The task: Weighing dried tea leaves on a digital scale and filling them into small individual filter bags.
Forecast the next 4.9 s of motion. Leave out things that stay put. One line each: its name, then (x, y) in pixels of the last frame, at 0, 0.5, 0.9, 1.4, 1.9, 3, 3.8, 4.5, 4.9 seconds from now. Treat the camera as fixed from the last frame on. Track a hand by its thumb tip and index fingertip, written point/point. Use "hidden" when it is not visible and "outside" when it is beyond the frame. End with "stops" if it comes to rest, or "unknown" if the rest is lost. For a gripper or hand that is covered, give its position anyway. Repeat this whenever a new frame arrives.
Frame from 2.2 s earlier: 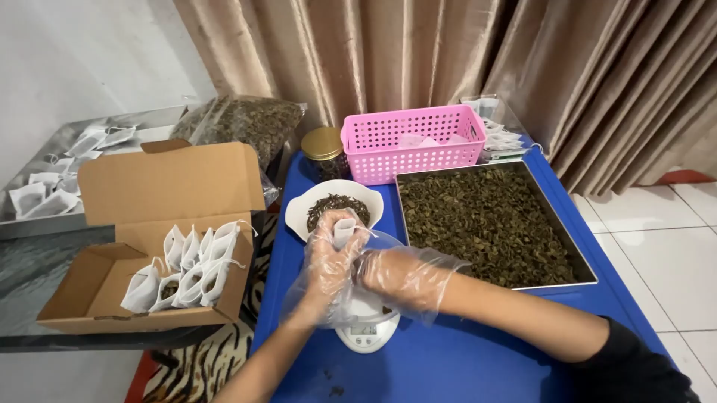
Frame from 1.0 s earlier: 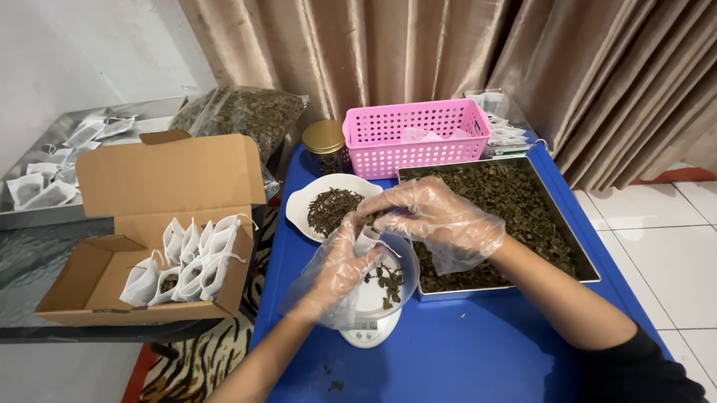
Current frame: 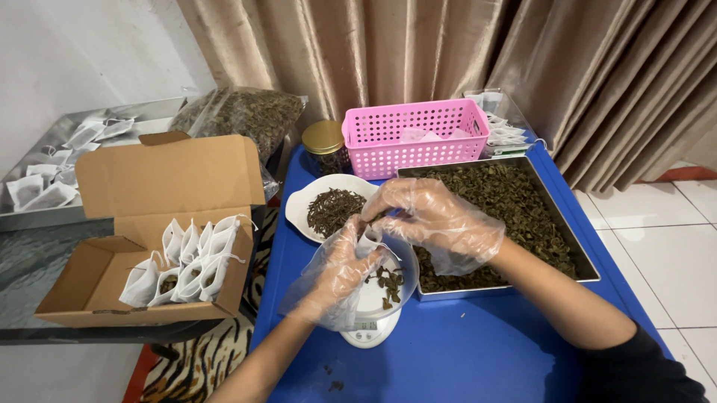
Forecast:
left hand: (396, 249)/(378, 215) (400, 249)/(378, 213) (387, 254)/(373, 224) (386, 250)/(376, 227) (397, 259)/(385, 230) (385, 263)/(374, 212) (365, 224)/(368, 222) (360, 223)/(360, 223) (366, 222)/(362, 222)
right hand: (380, 227)/(369, 220) (380, 229)/(370, 223) (382, 231)/(374, 227) (381, 224)/(377, 223) (382, 235)/(368, 231) (373, 248)/(365, 239) (377, 223)/(369, 208) (383, 232)/(377, 223) (385, 229)/(379, 233)

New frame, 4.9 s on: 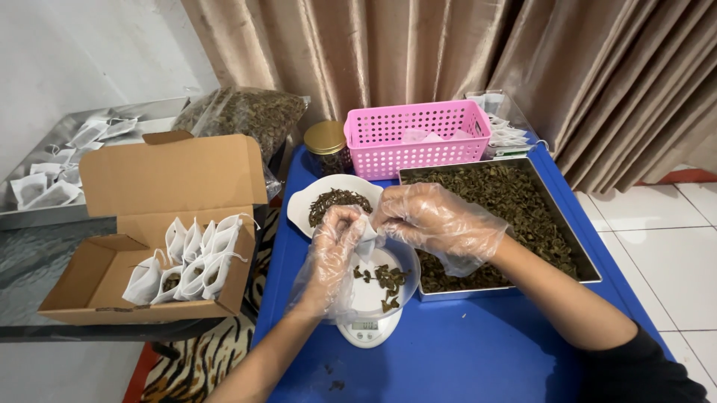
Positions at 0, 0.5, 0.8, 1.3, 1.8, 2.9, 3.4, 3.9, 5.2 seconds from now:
small white filter bag: (366, 233) (365, 234) (370, 237) (370, 236) (364, 233) (364, 233) (367, 234) (363, 234) (348, 225)
left hand: (369, 222)/(365, 222) (366, 222)/(362, 224) (376, 228)/(370, 227) (372, 223)/(366, 224) (364, 216)/(361, 218) (369, 222)/(366, 220) (373, 229)/(372, 228) (388, 242)/(384, 218) (368, 231)/(358, 213)
right hand: (388, 229)/(382, 233) (375, 237)/(371, 234) (386, 233)/(384, 237) (388, 233)/(382, 235) (378, 236)/(375, 235) (376, 236)/(374, 233) (379, 240)/(375, 249) (382, 233)/(370, 239) (404, 257)/(386, 274)

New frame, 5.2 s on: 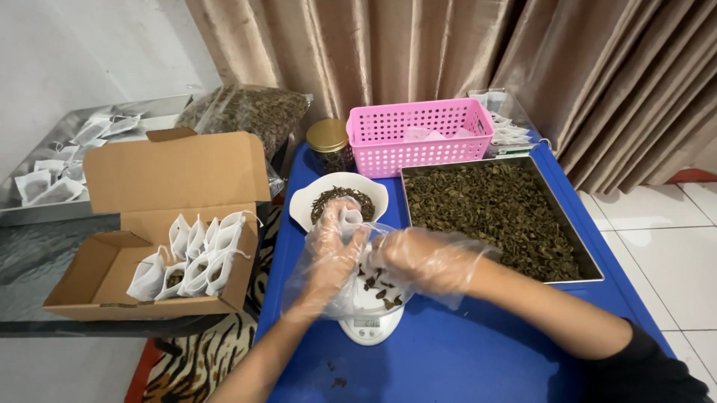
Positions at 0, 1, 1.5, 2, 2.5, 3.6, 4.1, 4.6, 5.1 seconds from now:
small white filter bag: (350, 223) (371, 240) (372, 244) (371, 244) (372, 244) (370, 242) (371, 241) (367, 240) (360, 234)
left hand: (370, 229)/(360, 212) (383, 258)/(379, 224) (379, 252)/(377, 222) (386, 256)/(369, 219) (388, 259)/(379, 208) (389, 248)/(369, 215) (387, 246)/(377, 218) (386, 243)/(375, 209) (376, 239)/(369, 217)
right hand: (406, 255)/(388, 273) (392, 236)/(375, 228) (380, 232)/(368, 222) (381, 228)/(370, 221) (378, 232)/(368, 228) (381, 234)/(369, 223) (386, 225)/(378, 226) (372, 224)/(368, 217) (361, 240)/(365, 229)

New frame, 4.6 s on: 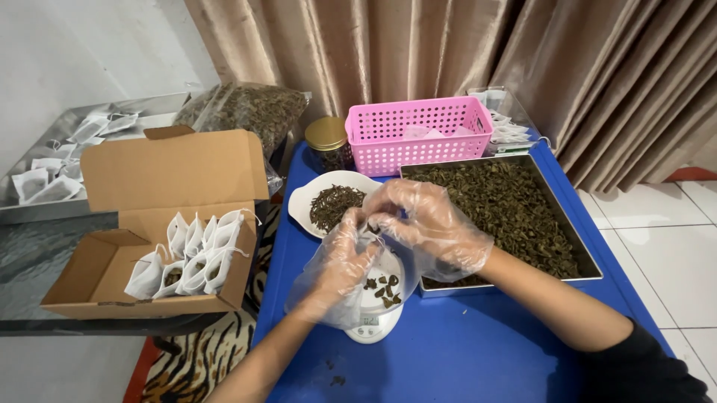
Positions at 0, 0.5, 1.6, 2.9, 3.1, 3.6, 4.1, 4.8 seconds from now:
small white filter bag: (366, 237) (360, 231) (363, 220) (362, 222) (362, 221) (368, 223) (355, 221) (362, 228)
left hand: (385, 241)/(375, 207) (375, 237)/(368, 215) (390, 234)/(364, 200) (386, 231)/(365, 200) (385, 235)/(364, 204) (392, 235)/(375, 200) (383, 233)/(367, 195) (361, 215)/(362, 213)
right hand: (371, 221)/(367, 214) (360, 237)/(364, 226) (384, 204)/(380, 194) (375, 208)/(372, 199) (380, 220)/(374, 205) (388, 213)/(385, 202) (364, 223)/(359, 212) (365, 215)/(363, 206)

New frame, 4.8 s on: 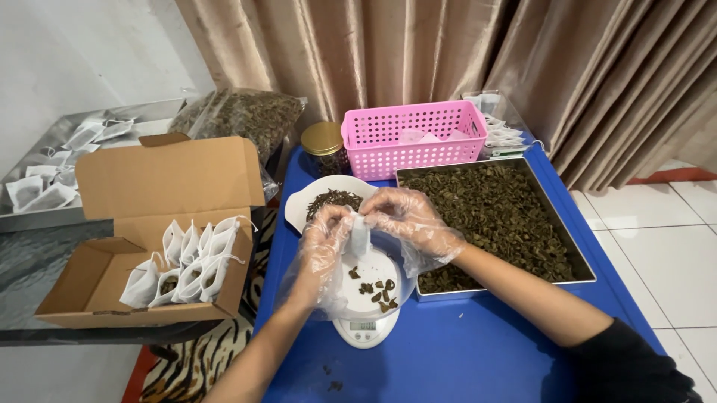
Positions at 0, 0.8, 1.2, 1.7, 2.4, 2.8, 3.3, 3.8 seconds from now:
left hand: (357, 220)/(358, 217) (353, 219)/(352, 221) (351, 220)/(350, 222) (357, 223)/(356, 228) (354, 226)/(356, 229) (360, 226)/(362, 228) (372, 226)/(356, 207) (380, 240)/(370, 221)
right hand: (360, 220)/(359, 210) (360, 226)/(358, 218) (361, 225)/(358, 217) (364, 239)/(365, 236) (364, 243)/(367, 239) (364, 237)/(365, 241) (364, 235)/(374, 229) (367, 217)/(367, 201)

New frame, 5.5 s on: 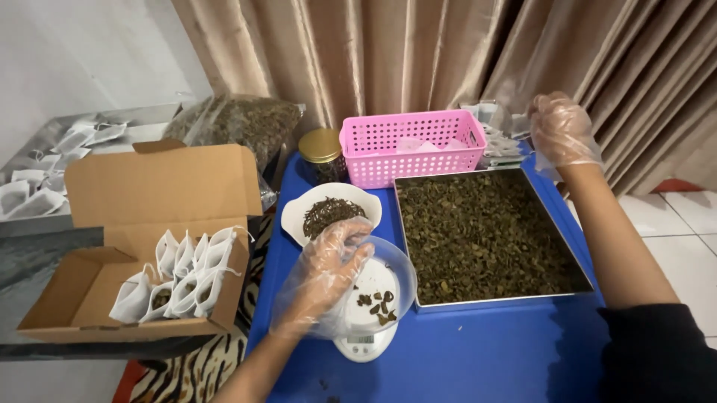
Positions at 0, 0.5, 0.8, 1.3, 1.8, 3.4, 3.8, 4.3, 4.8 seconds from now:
small white filter bag: (520, 123) (502, 122) (499, 123) (508, 130) stops
clear plastic bowl: (369, 285) (369, 285) (369, 285) (369, 285) (369, 285) (394, 246) (380, 281) (367, 282) (368, 284)
left hand: (371, 251)/(371, 227) (378, 247)/(376, 230) (372, 241)/(373, 228) (354, 227)/(354, 217) (355, 228)/(354, 218) (345, 254)/(348, 236) (367, 261)/(366, 251) (367, 255)/(366, 244) (366, 258)/(369, 252)
right hand: (563, 99)/(574, 85) (518, 124)/(517, 133) (515, 126)/(514, 119) (365, 276)/(355, 274) (363, 257)/(365, 260) (401, 218)/(398, 207) (385, 236)/(376, 229) (378, 243)/(370, 236) (383, 246)/(374, 239)

